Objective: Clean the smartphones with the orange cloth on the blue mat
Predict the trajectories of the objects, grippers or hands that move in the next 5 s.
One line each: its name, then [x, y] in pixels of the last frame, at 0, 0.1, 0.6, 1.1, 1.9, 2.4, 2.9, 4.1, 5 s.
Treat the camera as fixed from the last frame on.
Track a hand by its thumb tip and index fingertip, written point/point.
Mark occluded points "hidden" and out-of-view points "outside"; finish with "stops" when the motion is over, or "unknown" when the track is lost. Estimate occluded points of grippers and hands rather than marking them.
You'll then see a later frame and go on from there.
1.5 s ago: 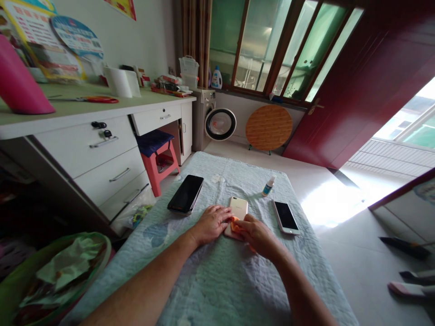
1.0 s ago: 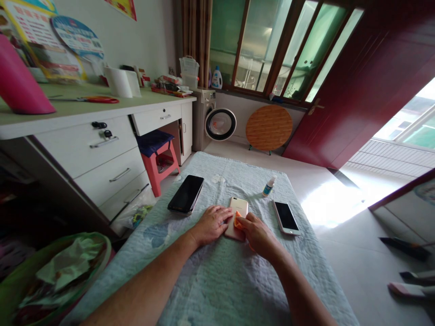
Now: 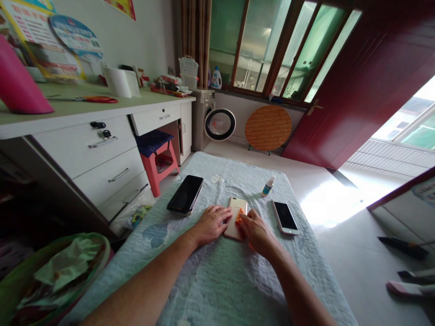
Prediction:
orange cloth: [240, 217] [236, 221] [238, 221] [240, 221] [240, 228] [246, 214] [245, 232] hidden [227, 232]
left hand: [227, 226]/[235, 215] [226, 225]/[235, 214] [227, 225]/[236, 214] [228, 225]/[236, 215] [230, 231]/[235, 215] [230, 241]/[235, 215] [231, 240]/[235, 216] [227, 225]/[235, 216] [227, 224]/[235, 217]
right hand: [240, 221]/[238, 225] [237, 224]/[235, 229] [241, 222]/[239, 228] [243, 221]/[239, 226] [245, 229]/[242, 231] [249, 216]/[246, 218] [248, 234]/[246, 238] [226, 231]/[225, 233] [228, 230]/[228, 232]

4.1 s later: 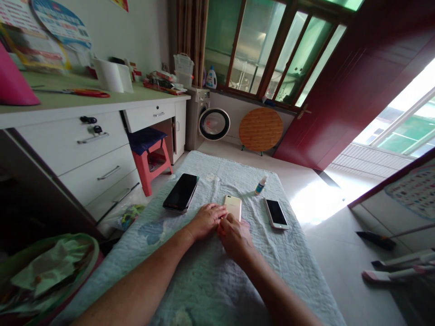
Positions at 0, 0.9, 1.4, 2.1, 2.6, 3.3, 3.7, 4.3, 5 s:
orange cloth: hidden [222, 228] [229, 235] [231, 218] [229, 197] hidden hidden hidden [236, 197]
left hand: [222, 222]/[230, 213] [222, 221]/[230, 214] [222, 221]/[229, 214] [225, 227]/[228, 204] [225, 229]/[225, 198] [231, 232]/[227, 198] [228, 232]/[223, 197] [227, 233]/[225, 196] [229, 234]/[229, 210]
right hand: [221, 227]/[220, 230] [223, 226]/[224, 229] [231, 231]/[231, 233] [232, 222]/[232, 227] [231, 197]/[230, 203] [222, 211]/[220, 212] [220, 226]/[219, 226] [224, 198]/[224, 203] [239, 196]/[237, 203]

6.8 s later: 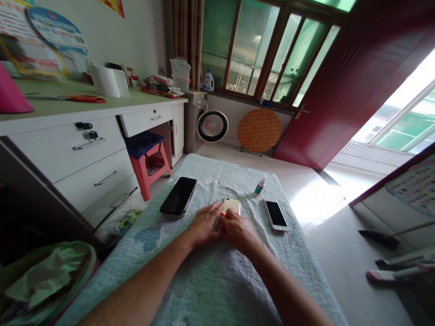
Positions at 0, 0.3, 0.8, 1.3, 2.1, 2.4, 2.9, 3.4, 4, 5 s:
orange cloth: [223, 214] [229, 210] [224, 207] [234, 208] [233, 218] [236, 216] [232, 230] [235, 219] [233, 218] [228, 210]
left hand: [227, 233]/[225, 206] [228, 237]/[225, 207] [227, 233]/[224, 205] [228, 238]/[225, 210] [226, 237]/[226, 212] [226, 239]/[226, 212] [226, 241]/[226, 213] stops
right hand: [223, 226]/[223, 228] [229, 210]/[230, 216] [220, 219]/[220, 217] [235, 205]/[235, 210] [235, 219]/[234, 224] [237, 217]/[236, 222] [235, 230]/[234, 233] [235, 221]/[235, 227] [234, 221]/[233, 226] [229, 210]/[228, 215]

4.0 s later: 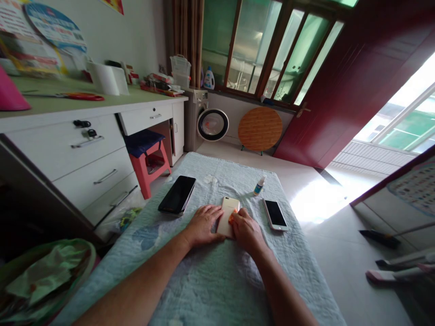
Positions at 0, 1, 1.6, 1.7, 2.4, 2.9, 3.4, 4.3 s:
orange cloth: [232, 217] [227, 209] [224, 203] [223, 202] [230, 200] [234, 203] [227, 198] [245, 234]
right hand: [232, 220]/[232, 225] [228, 209]/[227, 215] [224, 205]/[222, 207] [223, 205]/[221, 207] [231, 204]/[227, 204] [236, 204]/[232, 204] [227, 204]/[224, 202] [243, 217]/[240, 221]

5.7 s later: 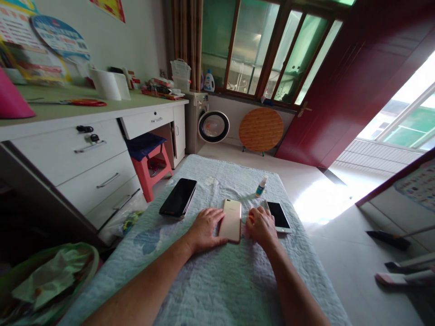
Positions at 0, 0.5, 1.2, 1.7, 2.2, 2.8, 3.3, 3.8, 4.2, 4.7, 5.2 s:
orange cloth: [249, 224] [249, 232] [249, 236] [245, 234] [247, 227] [258, 222] stops
gold smartphone with white front: [230, 221] [231, 221] [230, 220] [228, 213] [220, 205] [227, 206] [237, 205] [252, 201] [275, 202] [277, 210] [277, 212]
left hand: [228, 243]/[228, 215] [228, 243]/[228, 215] [226, 243]/[227, 216] [227, 232]/[230, 217] [216, 217]/[217, 208] [223, 212]/[223, 210] [237, 233]/[229, 227] [236, 234]/[238, 227] [230, 228]/[233, 224] [229, 224]/[231, 223] [228, 225]/[230, 224]
right hand: [250, 218]/[250, 219] [252, 216]/[248, 215] [246, 222]/[241, 221] [241, 217]/[236, 210] [250, 216]/[244, 213] [239, 213]/[240, 206] [229, 219]/[243, 198] [245, 214]/[259, 193] [273, 213]/[283, 198] [274, 217]/[284, 206] [274, 219]/[285, 207]

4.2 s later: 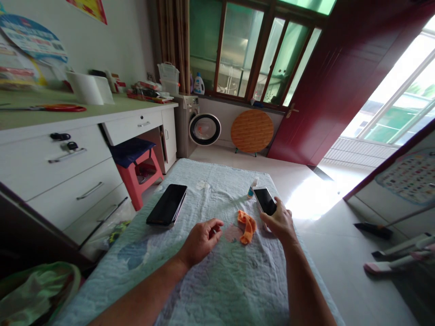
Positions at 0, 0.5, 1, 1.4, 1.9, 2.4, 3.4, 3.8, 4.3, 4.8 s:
gold smartphone with white front: [266, 203] [269, 211] [268, 213] [269, 212] [272, 216] stops
black smartphone: [167, 204] [167, 204] [167, 204] [167, 204] [171, 199] [173, 199] [210, 211] [211, 220] [214, 224] [217, 222]
left hand: [222, 233]/[225, 228] [220, 229]/[223, 228] [219, 229]/[222, 228] [210, 222]/[216, 218] [180, 203]/[172, 191] [179, 206]/[164, 197] [210, 222]/[205, 205] [210, 225]/[208, 212] [212, 247]/[214, 218] [219, 245]/[216, 219]
right hand: [264, 214]/[274, 198] [266, 218]/[276, 206] [266, 220]/[277, 207] [264, 215]/[275, 203] [249, 216]/[245, 218] [243, 217]/[238, 218] [224, 237]/[216, 238] [226, 235]/[220, 238] [248, 214]/[245, 216] [245, 213]/[243, 217]

